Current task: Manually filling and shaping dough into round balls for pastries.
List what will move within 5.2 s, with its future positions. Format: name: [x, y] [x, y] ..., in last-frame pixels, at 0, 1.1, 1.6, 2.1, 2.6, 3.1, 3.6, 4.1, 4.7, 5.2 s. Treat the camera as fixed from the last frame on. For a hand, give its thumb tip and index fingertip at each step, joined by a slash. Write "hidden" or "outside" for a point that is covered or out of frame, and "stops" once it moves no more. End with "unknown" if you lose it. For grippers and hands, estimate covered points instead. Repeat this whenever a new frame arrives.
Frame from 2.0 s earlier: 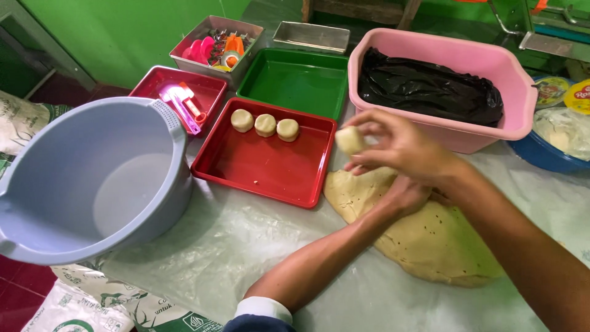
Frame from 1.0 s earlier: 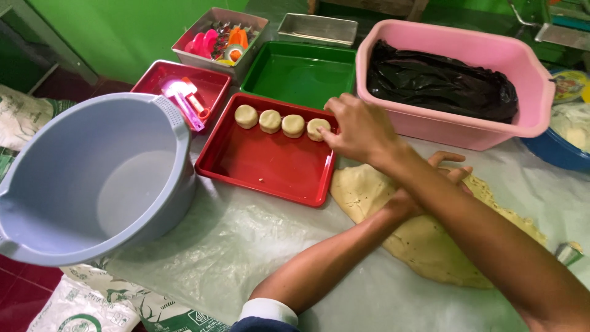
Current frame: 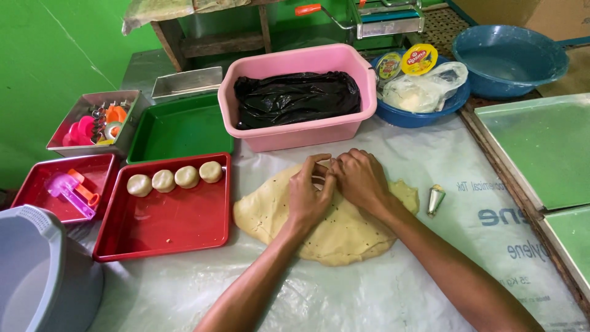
small portion of dough: hidden hidden hidden [363, 165] [363, 156] [313, 171] [314, 174] [318, 173] [324, 183] [332, 185]
left hand: [329, 173]/[330, 155] [347, 176]/[339, 173] [347, 173]/[343, 171] [346, 172]/[342, 172] [336, 163]/[334, 152] [329, 155]/[335, 165] [330, 156]/[332, 191] [334, 159]/[331, 198] [320, 156]/[335, 194] [334, 165]/[342, 197]
right hand: [333, 164]/[339, 165] [341, 160]/[357, 179] [342, 164]/[355, 176] [364, 139]/[364, 171] [375, 138]/[366, 136] [323, 178]/[315, 156] [354, 156]/[342, 146] [345, 171]/[350, 163] [367, 193]/[363, 186] [368, 185]/[360, 185]

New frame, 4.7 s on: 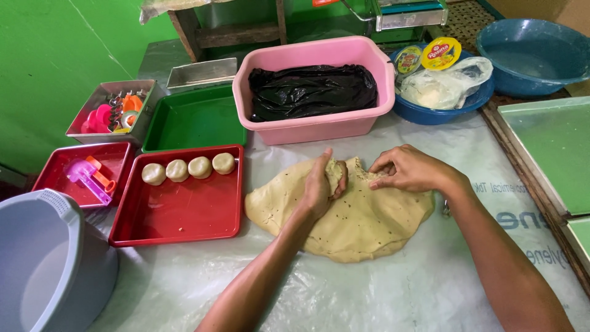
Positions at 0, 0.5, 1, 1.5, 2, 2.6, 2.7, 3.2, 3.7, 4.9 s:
small portion of dough: [334, 175] [341, 177] [340, 180] [335, 178] [324, 167] [336, 167] [341, 172] [338, 172] [339, 170] [323, 168]
left hand: [330, 147]/[345, 187] [344, 157]/[352, 190] [346, 164]/[362, 173] [340, 141]/[360, 155] [342, 150]/[348, 177] [361, 161]/[350, 189] [361, 173]/[358, 195] [359, 178]/[352, 196] [362, 172]/[354, 183] [334, 148]/[344, 183]
right hand: [377, 186]/[373, 179] [379, 178]/[370, 178] [386, 156]/[378, 159] [333, 175]/[334, 161] [360, 151]/[351, 144] [358, 153]/[350, 146] [344, 168]/[339, 157] [341, 171]/[336, 170] [349, 151]/[343, 147] [345, 160]/[345, 149]

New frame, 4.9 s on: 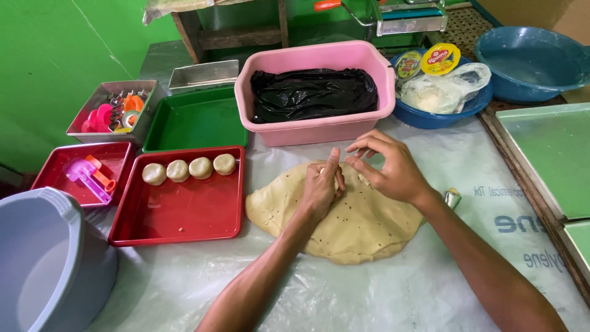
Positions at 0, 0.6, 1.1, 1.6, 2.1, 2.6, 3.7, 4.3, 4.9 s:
small portion of dough: [324, 172] [348, 165] [372, 158] [317, 179] [324, 174] hidden [334, 163] [336, 176] [333, 168]
left hand: [336, 151]/[345, 187] [295, 147]/[339, 157] [308, 146]/[341, 148] [302, 148]/[335, 146] [340, 159]/[344, 182] [334, 153]/[338, 192] [346, 168]/[330, 144] [336, 167]/[331, 152] [346, 172]/[338, 148]
right hand: [347, 163]/[347, 152] [319, 165]/[323, 154] [352, 137]/[363, 173] [318, 186]/[310, 158] [353, 168]/[349, 142] [346, 168]/[340, 160] [329, 176]/[337, 155] [322, 181]/[330, 172] [333, 180]/[334, 161]

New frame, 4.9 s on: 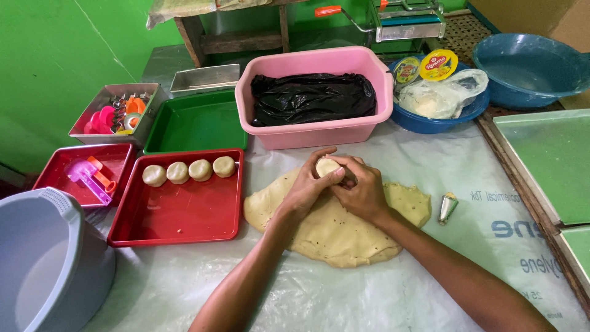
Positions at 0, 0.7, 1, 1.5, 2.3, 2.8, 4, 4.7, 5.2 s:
small portion of dough: [328, 168] [336, 179] [334, 181] [338, 176] stops
left hand: [342, 172]/[334, 148] [335, 170]/[328, 150] [338, 172]/[330, 144] [344, 182]/[332, 147] [332, 161]/[338, 155] [335, 167]/[334, 154] [347, 185]/[331, 144] [339, 169]/[332, 147] [348, 184]/[334, 144]
right hand: [328, 180]/[329, 161] [318, 182]/[332, 172] [319, 197]/[318, 163] [327, 182]/[337, 167] [319, 178]/[333, 172] [328, 178]/[333, 167] [328, 183]/[332, 168] [321, 188]/[328, 175] [330, 179]/[337, 167]

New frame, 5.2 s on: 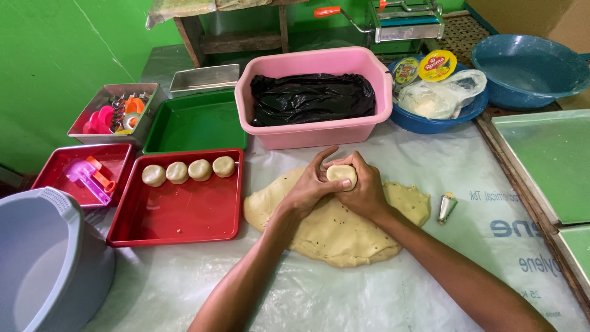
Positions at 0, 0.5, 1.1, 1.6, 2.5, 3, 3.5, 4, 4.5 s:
small portion of dough: [341, 176] [330, 176] [332, 174] [331, 173] [336, 175] [338, 180] [344, 177] [330, 174] [334, 178]
left hand: [347, 183]/[333, 144] [333, 163]/[332, 149] [336, 163]/[330, 144] [340, 169]/[333, 146] [348, 180]/[334, 143] [338, 169]/[326, 143] [351, 186]/[329, 145] [336, 162]/[324, 142] [343, 171]/[326, 142]
right hand: [329, 178]/[336, 166] [317, 188]/[323, 167] [317, 192]/[320, 164] [324, 181]/[333, 162] [325, 188]/[321, 162] [323, 192]/[318, 163] [334, 176]/[336, 168] [319, 185]/[321, 165] [326, 192]/[320, 157]

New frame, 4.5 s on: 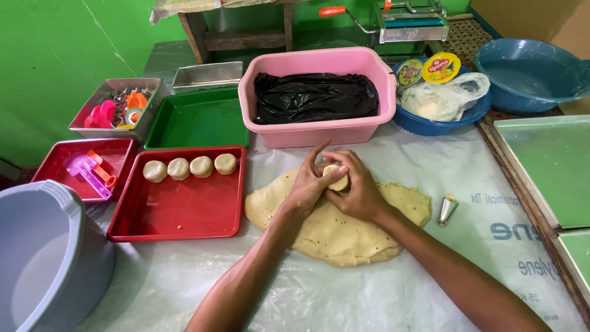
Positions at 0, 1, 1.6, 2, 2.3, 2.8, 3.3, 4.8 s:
left hand: [345, 170]/[329, 141] [343, 166]/[329, 144] [341, 167]/[329, 143] [342, 168]/[332, 145] [347, 174]/[334, 144] [333, 158]/[333, 143] [342, 170]/[334, 145] [330, 155]/[341, 149]
right hand: [327, 191]/[323, 155] [326, 186]/[323, 158] [327, 184]/[321, 159] [326, 179]/[335, 165] [326, 184]/[328, 173] [323, 183]/[325, 164] [330, 183]/[328, 162] [320, 182]/[328, 155]

